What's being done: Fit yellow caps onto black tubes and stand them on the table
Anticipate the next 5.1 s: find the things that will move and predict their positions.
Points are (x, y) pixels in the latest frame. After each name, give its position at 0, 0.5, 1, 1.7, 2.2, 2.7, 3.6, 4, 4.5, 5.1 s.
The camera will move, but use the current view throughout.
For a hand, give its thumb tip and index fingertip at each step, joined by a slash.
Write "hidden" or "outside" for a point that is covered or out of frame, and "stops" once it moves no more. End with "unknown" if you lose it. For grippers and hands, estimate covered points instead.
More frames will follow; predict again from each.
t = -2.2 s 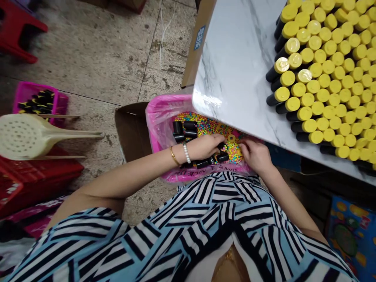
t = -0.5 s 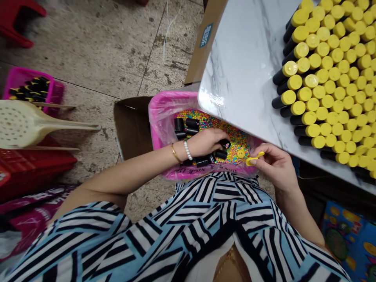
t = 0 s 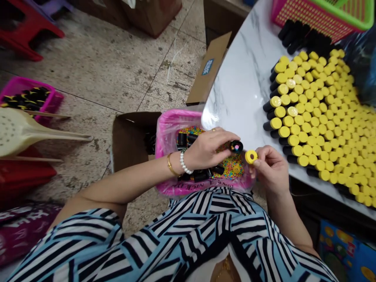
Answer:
black tube: (235, 146) (222, 160) (227, 158) (236, 146) (233, 128) (236, 130) (231, 129) (234, 129) (239, 131) (239, 135)
yellow cap: (251, 157) (242, 169) (246, 174) (251, 152) (240, 128) (240, 129) (238, 126) (239, 128) (243, 125) (241, 130)
left hand: (231, 149)/(240, 142) (220, 161)/(227, 156) (224, 161)/(223, 162) (232, 148)/(242, 141) (233, 132)/(240, 125) (240, 125)/(238, 130) (237, 135)/(244, 126) (240, 133)/(237, 127) (233, 131)/(238, 127) (246, 118)/(242, 126)
right hand: (252, 160)/(260, 163) (244, 168)/(243, 162) (249, 174)/(247, 169) (255, 152)/(254, 145) (241, 126)/(242, 124) (239, 124)/(241, 125) (248, 124)/(243, 122) (236, 121)/(240, 118) (234, 129)/(238, 127) (240, 134)/(243, 118)

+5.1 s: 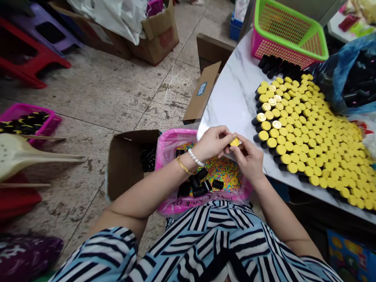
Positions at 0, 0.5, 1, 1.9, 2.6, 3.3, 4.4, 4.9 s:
black tube: (233, 146) (229, 143) (232, 140) (250, 129) stops
yellow cap: (234, 142) (234, 139) (238, 137) (255, 126) stops
yellow cap: hidden hidden hidden hidden (225, 183) (222, 172) (234, 177) (242, 178)
left hand: (237, 132)/(234, 139) (238, 133)/(239, 138) (241, 143)/(244, 135) (243, 151)/(243, 145) (209, 185)/(214, 182) (181, 159)/(188, 152) (222, 171)/(221, 172) (219, 176)/(229, 173)
right hand: (233, 146)/(234, 132) (234, 148)/(241, 129) (239, 146)/(244, 137) (236, 179)/(236, 175) (225, 187)/(223, 178) (227, 179)/(220, 173) (238, 180)/(235, 179) (246, 180)/(242, 174)

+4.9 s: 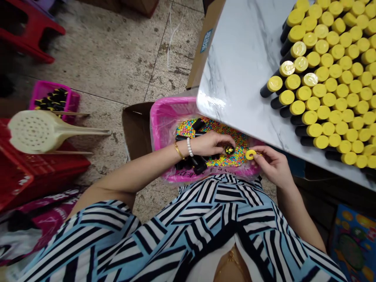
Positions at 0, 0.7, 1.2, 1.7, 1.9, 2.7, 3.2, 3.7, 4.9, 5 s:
black tube: (229, 150) (219, 109) (232, 140) (235, 149) (236, 118) (221, 99) (224, 107) (225, 108) (221, 89) (223, 97)
yellow cap: (251, 154) (239, 132) (255, 159) (263, 159) (251, 139) (226, 96) (227, 101) (227, 101) (223, 83) (226, 91)
left hand: (225, 152)/(236, 148) (218, 119)/(223, 105) (230, 144)/(229, 145) (232, 154)/(240, 145) (229, 125)/(239, 114) (224, 105)/(232, 97) (231, 90)/(230, 101) (234, 90)/(232, 98) (234, 101)/(237, 96) (233, 105)/(234, 100)
right hand: (255, 156)/(252, 150) (249, 126)/(246, 122) (260, 154)/(258, 151) (268, 156)/(266, 151) (255, 137)/(256, 129) (231, 91)/(234, 92) (231, 91)/(238, 95) (231, 89)/(237, 93) (224, 81)/(229, 75) (226, 86)/(230, 73)

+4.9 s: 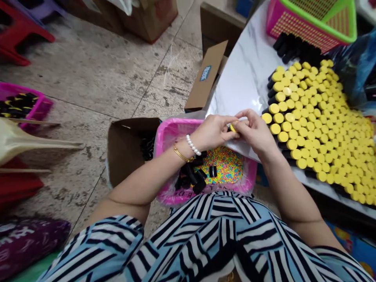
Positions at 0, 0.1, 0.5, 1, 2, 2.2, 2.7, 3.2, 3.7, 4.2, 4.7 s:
black tube: (230, 130) (231, 135) (242, 123) (255, 121) stops
yellow cap: (233, 128) (234, 132) (248, 122) (261, 117) stops
black tube: hidden hidden hidden hidden (222, 181) (223, 175) (227, 176) (232, 175) (232, 143) stops
yellow cap: hidden hidden hidden hidden hidden hidden hidden hidden (248, 158) (237, 143) (237, 143)
left hand: (238, 138)/(239, 134) (237, 140)/(237, 136) (247, 130)/(243, 127) (224, 157)/(227, 155) (222, 184)/(225, 182) (221, 177)/(229, 175) (226, 181)/(235, 175) (230, 180)/(239, 172) (234, 146)/(236, 139) stops
right hand: (233, 126)/(235, 121) (234, 129)/(236, 120) (243, 180)/(239, 176) (231, 183)/(225, 179) (234, 161)/(227, 148) (238, 160)/(232, 150) (238, 166)/(234, 159) (225, 165)/(219, 159) (249, 158)/(249, 155) (241, 139)/(242, 141) (239, 139)/(241, 140)

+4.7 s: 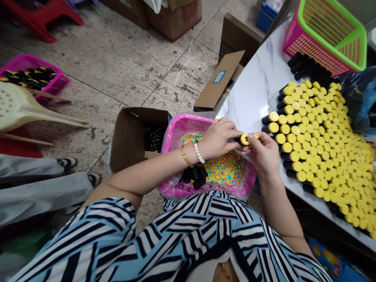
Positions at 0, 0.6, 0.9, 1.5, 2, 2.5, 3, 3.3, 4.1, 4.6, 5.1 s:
black tube: (237, 139) (238, 138) (242, 144) (238, 138) (243, 145) (241, 146) (242, 142) (242, 144) (242, 145) (241, 138) (263, 101)
yellow cap: (245, 139) (244, 136) (246, 140) (245, 138) (245, 140) (245, 142) (245, 138) (248, 143) (247, 141) (247, 137) (271, 100)
left hand: (242, 144)/(245, 137) (248, 142)/(243, 146) (248, 135)/(246, 143) (243, 146)/(244, 139) (247, 134)/(248, 147) (251, 134)/(247, 144) (248, 131)/(246, 141) (252, 149)/(253, 140) (247, 147)/(246, 139) (247, 147)/(244, 142) (267, 110)/(264, 109)
right hand: (248, 135)/(249, 137) (248, 135)/(250, 139) (248, 135)/(251, 139) (246, 135)/(248, 137) (247, 133)/(249, 135) (246, 142)/(247, 136) (254, 139)/(248, 133) (259, 135)/(251, 136) (252, 135)/(246, 129) (253, 137)/(248, 131) (242, 170)/(238, 169)

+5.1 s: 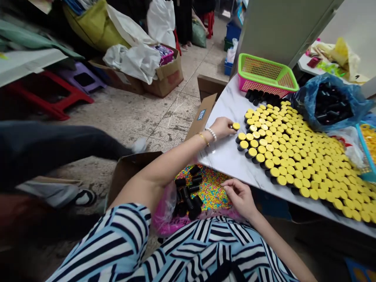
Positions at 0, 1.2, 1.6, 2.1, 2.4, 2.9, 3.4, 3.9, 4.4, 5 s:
black tube: (231, 127) (245, 129) stops
yellow cap: (236, 125) (248, 127) stops
black tube: hidden hidden hidden hidden hidden hidden (184, 204) (191, 204) (202, 201) (214, 197)
left hand: (235, 133)/(234, 132) (197, 187)/(204, 182) (200, 194)/(201, 187) (201, 197)/(200, 190) (193, 192)/(191, 186) (188, 205)/(190, 199) (187, 207)/(182, 204) (190, 205)/(189, 204) (221, 197)/(219, 198) (211, 199)/(221, 197)
right hand: (225, 188)/(223, 188) (225, 195)/(224, 189) (218, 197)/(215, 190) (208, 200)/(205, 197) (214, 198)/(211, 196) (208, 194)/(201, 192) (226, 196)/(224, 191) (228, 192)/(226, 187) (230, 192)/(226, 187) (226, 178)/(221, 170)

